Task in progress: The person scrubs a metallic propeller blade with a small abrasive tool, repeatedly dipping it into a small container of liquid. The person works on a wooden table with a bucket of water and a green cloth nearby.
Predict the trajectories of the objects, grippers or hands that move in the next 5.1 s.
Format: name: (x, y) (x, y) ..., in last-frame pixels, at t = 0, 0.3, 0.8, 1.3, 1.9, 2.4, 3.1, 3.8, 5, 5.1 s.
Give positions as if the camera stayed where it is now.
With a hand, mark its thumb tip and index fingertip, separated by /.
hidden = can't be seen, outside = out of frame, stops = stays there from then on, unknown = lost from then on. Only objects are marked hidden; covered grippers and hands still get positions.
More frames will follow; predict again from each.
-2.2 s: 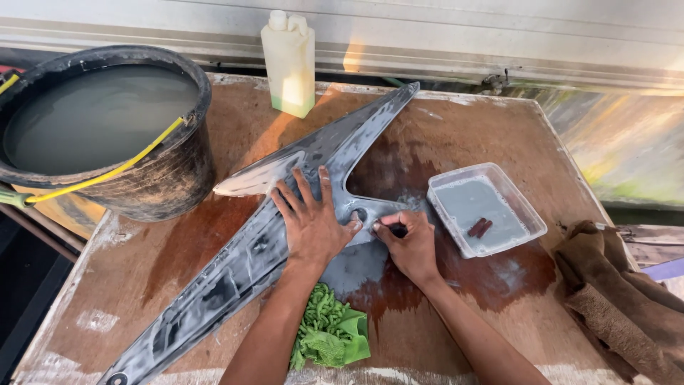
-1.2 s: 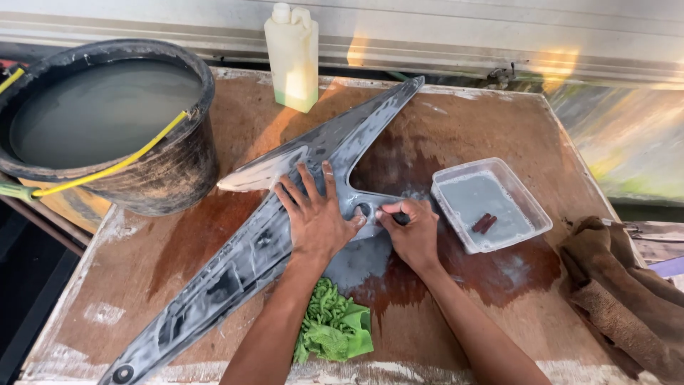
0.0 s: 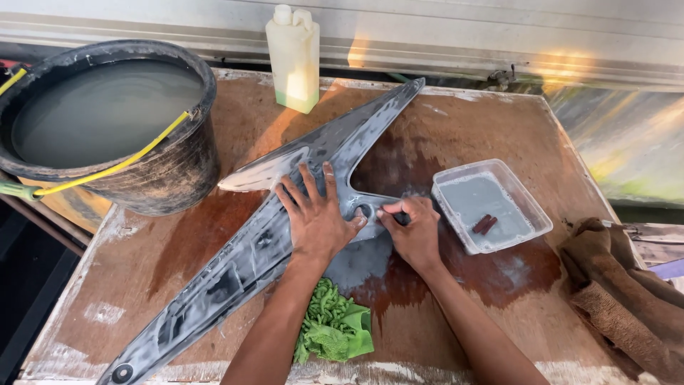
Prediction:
left hand: (359, 215)/(325, 168) (358, 216)/(324, 168) (358, 215)/(325, 168) (357, 215)/(324, 168) (358, 215)/(325, 166) (359, 213)/(329, 167) (361, 219)/(336, 169) (366, 228)/(342, 170) stops
right hand: (380, 216)/(387, 210) (375, 204)/(379, 199) (375, 205)/(380, 202) (373, 209)/(378, 205) (380, 220)/(385, 214) stops

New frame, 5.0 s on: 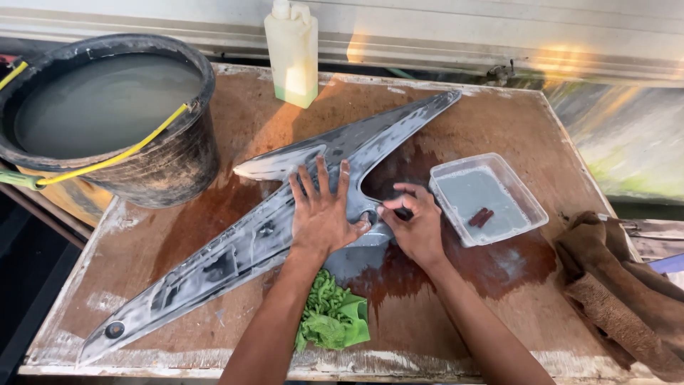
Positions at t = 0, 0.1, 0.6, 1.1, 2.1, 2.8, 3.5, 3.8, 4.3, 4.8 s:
small folded sandpaper piece: (378, 211) (378, 209) (382, 209) (386, 216) (394, 220) (382, 213) (378, 231) (383, 215) (381, 232) (381, 232)
left hand: (365, 222)/(342, 165) (365, 223)/(342, 165) (365, 219)/(342, 165) (365, 222)/(342, 166) (365, 221)/(343, 165) (366, 223)/(343, 166) (366, 212)/(346, 165) (360, 204)/(346, 166) (362, 202)/(344, 166) (368, 217)/(344, 167)
right hand: (380, 211)/(384, 205) (378, 210)/(383, 205) (381, 209)/(385, 203) (385, 216)/(390, 210) (391, 221)/(397, 214) (382, 215)/(387, 208) (377, 233)/(380, 223) (381, 217)/(385, 209) (378, 232)/(388, 223) (380, 233)/(390, 226)

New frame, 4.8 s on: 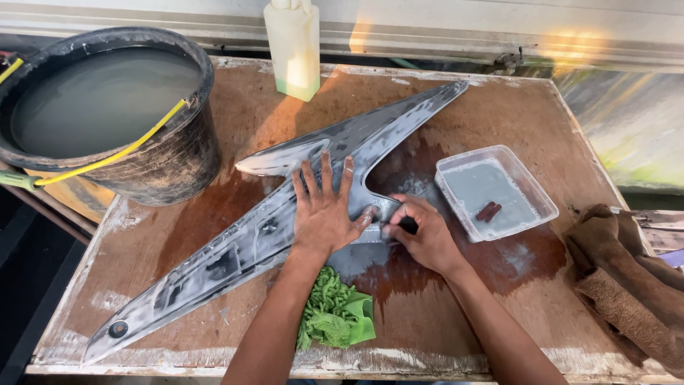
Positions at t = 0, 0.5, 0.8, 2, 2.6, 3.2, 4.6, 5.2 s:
small folded sandpaper piece: (385, 228) (386, 220) (387, 218) (386, 209) (387, 222) (387, 206) (388, 224) (386, 205)
right hand: (384, 228)/(394, 222) (384, 221)/(393, 217) (386, 218)/(394, 215) (386, 209)/(392, 207) (388, 224)/(394, 218) (388, 207)/(395, 205) (388, 227)/(395, 208) (384, 207)/(388, 197)

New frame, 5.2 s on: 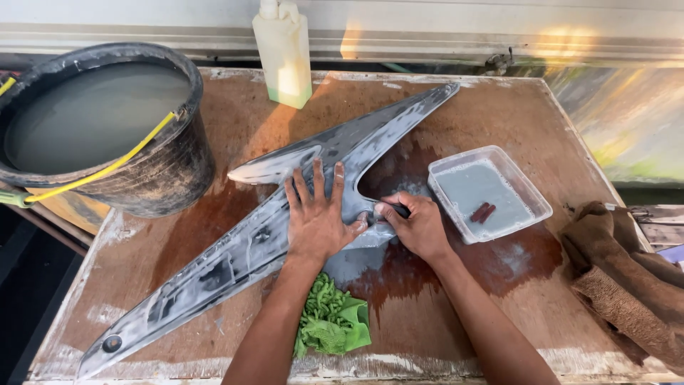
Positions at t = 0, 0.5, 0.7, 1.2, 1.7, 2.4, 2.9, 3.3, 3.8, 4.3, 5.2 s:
small folded sandpaper piece: (377, 209) (379, 210) (379, 227) (380, 210) (381, 208) (382, 210) (380, 210) (378, 209) (380, 221) (380, 225) (382, 206)
right hand: (375, 211)/(379, 201) (379, 211)/(381, 199) (380, 232)/(385, 200) (381, 213)/(383, 201) (382, 211)/(382, 204) (380, 213)/(382, 203) (380, 214)/(383, 204) (377, 213)/(383, 205) (381, 222)/(387, 202) (381, 229)/(388, 203) (384, 209)/(386, 209)

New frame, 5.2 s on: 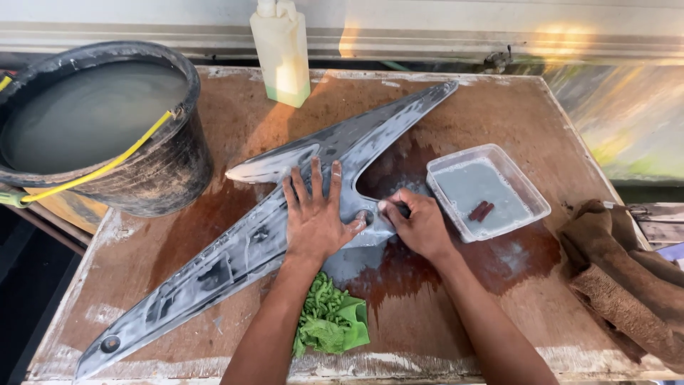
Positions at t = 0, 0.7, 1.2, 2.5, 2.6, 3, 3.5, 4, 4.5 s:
small folded sandpaper piece: (382, 205) (461, 187) (452, 189) (456, 180) (455, 183) (459, 191) (460, 185) (397, 202) (383, 203)
right hand: (383, 208)/(386, 208) (467, 194)/(474, 182) (454, 200)/(459, 191) (453, 190)/(457, 185) (456, 185)/(459, 182) (462, 200)/(461, 191) (468, 192)/(463, 184) (398, 207)/(397, 196) (374, 212)/(381, 202)

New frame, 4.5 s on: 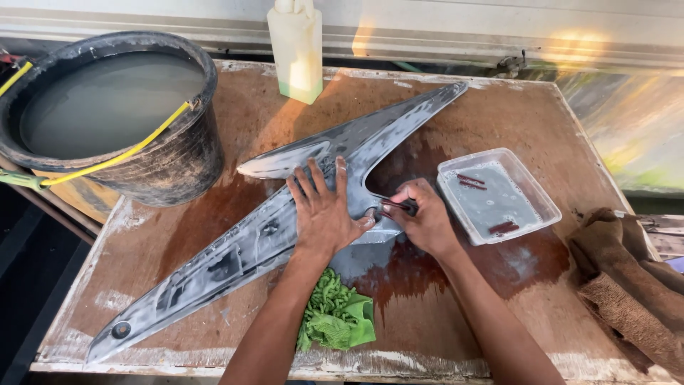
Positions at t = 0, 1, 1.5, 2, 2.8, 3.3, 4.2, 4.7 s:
small folded sandpaper piece: (393, 203) (392, 219) (390, 219) (386, 202) (398, 202) (401, 202) (402, 208) (397, 199)
right hand: (384, 211)/(392, 202) (386, 226)/(396, 215) (386, 225)/(397, 217) (387, 209)/(394, 205) (395, 210)/(407, 204) (397, 210)/(407, 202) (397, 215)/(415, 203) (409, 227)/(397, 204)

